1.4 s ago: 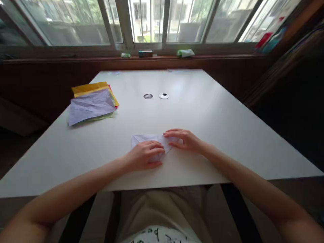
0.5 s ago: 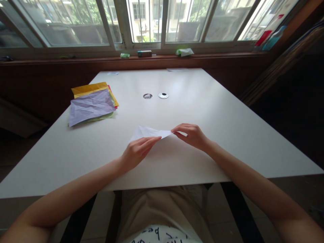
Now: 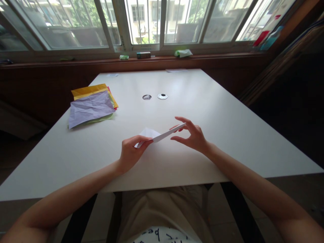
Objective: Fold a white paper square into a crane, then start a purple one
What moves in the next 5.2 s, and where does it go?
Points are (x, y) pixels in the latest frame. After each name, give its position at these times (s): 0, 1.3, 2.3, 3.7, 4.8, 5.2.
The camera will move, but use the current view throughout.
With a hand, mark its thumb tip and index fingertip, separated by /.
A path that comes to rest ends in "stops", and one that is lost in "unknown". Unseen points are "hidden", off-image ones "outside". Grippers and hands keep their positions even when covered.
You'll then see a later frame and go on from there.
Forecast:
folded white paper: (157, 137) (160, 141) (162, 147) stops
left hand: (151, 142)/(150, 141) (151, 137)/(141, 122) (155, 150)/(160, 137) (159, 158)/(163, 140) (158, 157)/(164, 146) (158, 157)/(164, 146)
right hand: (172, 138)/(174, 119) (170, 132)/(172, 133) (169, 142)/(165, 139) (169, 138)/(169, 134) (169, 139)/(166, 137) (168, 140)/(162, 137)

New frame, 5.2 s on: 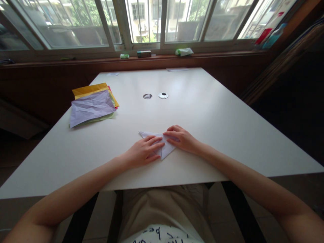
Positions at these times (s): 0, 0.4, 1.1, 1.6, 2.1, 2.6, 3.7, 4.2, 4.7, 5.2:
left hand: (159, 156)/(165, 145) (159, 157)/(165, 146) (157, 166)/(163, 162) (162, 170)/(168, 155) (161, 167)/(165, 157) unknown
right hand: (168, 139)/(162, 136) (168, 139)/(163, 138) (168, 139)/(163, 138) (168, 140)/(163, 139) (170, 148)/(163, 135) (182, 140)/(173, 127) (175, 132)/(171, 128) (172, 142)/(168, 142) (172, 146)/(168, 143) (172, 145)/(168, 144)

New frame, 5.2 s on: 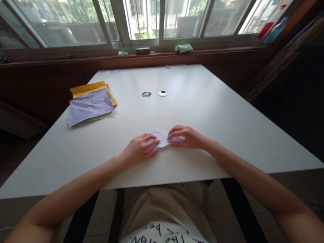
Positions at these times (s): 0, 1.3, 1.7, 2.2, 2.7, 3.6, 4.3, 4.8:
folded white paper: (162, 138) (158, 134) (159, 123) (155, 126) (154, 129) (155, 129) (152, 141) (150, 141)
left hand: (157, 150)/(161, 143) (147, 137)/(151, 130) (151, 124)/(155, 121) (149, 124)/(153, 118) (147, 122)/(150, 125) (149, 125)/(154, 115) (148, 121)/(155, 118) (148, 120)/(151, 120)
right hand: (172, 144)/(168, 142) (168, 131)/(171, 115) (159, 122)/(158, 121) (160, 125)/(156, 126) (164, 124)/(156, 123) (171, 124)/(162, 120) (164, 136)/(160, 140) (164, 139)/(156, 142)

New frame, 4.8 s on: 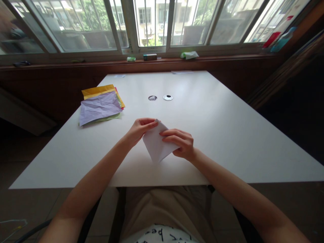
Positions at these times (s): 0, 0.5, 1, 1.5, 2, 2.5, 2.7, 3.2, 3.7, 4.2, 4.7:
folded white paper: (158, 142) (158, 143) (156, 143) (153, 141) (157, 147) (154, 139) (152, 136) (158, 133) (161, 141) stops
left hand: (157, 123)/(159, 123) (157, 121)/(158, 123) (157, 119)/(155, 125) (154, 118)/(152, 123) (160, 126)/(159, 129) (152, 118)/(151, 121) (149, 116)/(148, 119) (157, 123)/(155, 125) (162, 130)/(161, 132) (163, 131)/(161, 135) (162, 128)/(160, 133)
right hand: (171, 141)/(164, 144) (171, 142)/(164, 145) (172, 141)/(162, 144) (171, 135)/(165, 137) (161, 129)/(162, 133) (163, 128)/(165, 134) (164, 127)/(166, 133) (170, 122)/(172, 129) (165, 129)/(165, 130) (165, 129)/(165, 129) (168, 127)/(167, 127)

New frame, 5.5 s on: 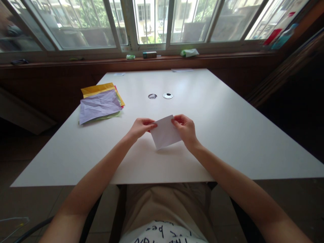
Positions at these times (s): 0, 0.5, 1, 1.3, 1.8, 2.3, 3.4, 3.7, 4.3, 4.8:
folded white paper: (165, 132) (163, 128) (163, 128) (162, 127) (163, 121) (163, 119) (163, 114) (162, 116) (160, 120) (161, 123)
left hand: (158, 125)/(158, 124) (157, 121)/(155, 121) (160, 128)/(158, 126) (159, 126)/(158, 125) (155, 122)/(156, 122) (155, 121)/(156, 119) (148, 116)/(148, 110) (165, 130)/(163, 113) (155, 119)/(158, 117) (156, 122)/(156, 120)
right hand: (172, 120)/(172, 120) (171, 122)/(170, 121) (167, 125)/(168, 121) (168, 126)/(168, 122) (170, 122)/(171, 120) (172, 121)/(171, 118) (178, 117)/(175, 115) (170, 120)/(166, 113) (168, 121)/(167, 118) (167, 123)/(168, 125)

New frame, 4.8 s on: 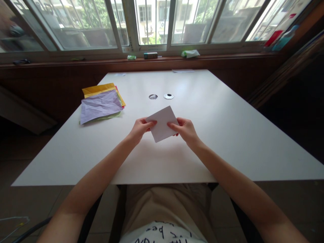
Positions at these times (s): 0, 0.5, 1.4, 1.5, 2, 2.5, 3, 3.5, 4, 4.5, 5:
folded white paper: (163, 124) (163, 125) (162, 120) (162, 123) (162, 116) stops
left hand: (157, 122)/(157, 120) (158, 126)/(160, 123) (149, 122)/(154, 116) (149, 122)/(153, 117) (145, 121)/(152, 112) (150, 116)/(149, 115) (148, 113)/(146, 115) stops
right hand: (168, 124)/(169, 125) (169, 124)/(169, 123) (177, 119)/(173, 115) (178, 120)/(173, 116) (181, 119)/(175, 115) (181, 115)/(179, 114) (182, 114)/(182, 116) stops

